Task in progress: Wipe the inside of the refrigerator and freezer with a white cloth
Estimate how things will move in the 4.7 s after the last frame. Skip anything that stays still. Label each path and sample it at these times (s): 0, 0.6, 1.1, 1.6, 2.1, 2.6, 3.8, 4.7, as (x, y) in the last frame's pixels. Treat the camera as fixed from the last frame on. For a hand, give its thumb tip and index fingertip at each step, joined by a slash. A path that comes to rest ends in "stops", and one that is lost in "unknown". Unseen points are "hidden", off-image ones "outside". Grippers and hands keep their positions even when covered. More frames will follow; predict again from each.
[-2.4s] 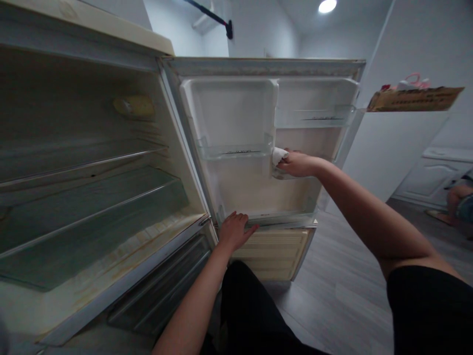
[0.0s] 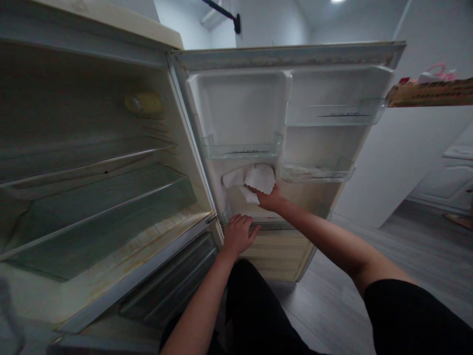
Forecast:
white cloth: (251, 181) (304, 193) (248, 202) (276, 210) (261, 222) (240, 223) (242, 216) (307, 211)
left hand: (258, 225)/(252, 225) (258, 226)/(252, 225) (258, 226)/(252, 225) (255, 230)/(248, 230) (251, 232)/(246, 220) (240, 236)/(229, 220) (225, 273)/(217, 260) (252, 221)/(249, 220)
right hand: (255, 199)/(248, 189) (309, 197)/(302, 189) (251, 206)/(245, 200) (276, 223)/(270, 219) (268, 228)/(261, 228) (242, 228)/(233, 227) (226, 218)/(224, 213) (311, 214)/(308, 209)

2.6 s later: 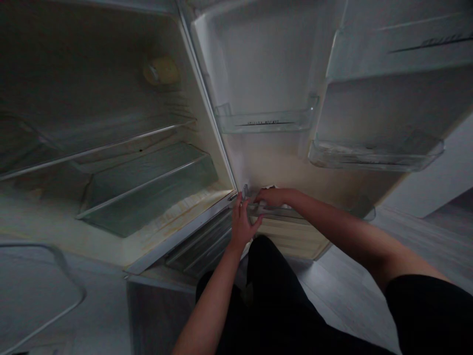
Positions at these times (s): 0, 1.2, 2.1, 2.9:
white cloth: (260, 202) (262, 196) (337, 194) (317, 198)
refrigerator door with clear shelves: (314, 113) (312, 110) (309, 111) (304, 108)
left hand: (261, 215)/(250, 199) (246, 246)/(239, 234) (273, 201)/(270, 200) (275, 197)/(272, 198)
right hand: (263, 207)/(254, 206) (247, 197)/(244, 191) (342, 198)/(339, 192) (326, 190)/(314, 183)

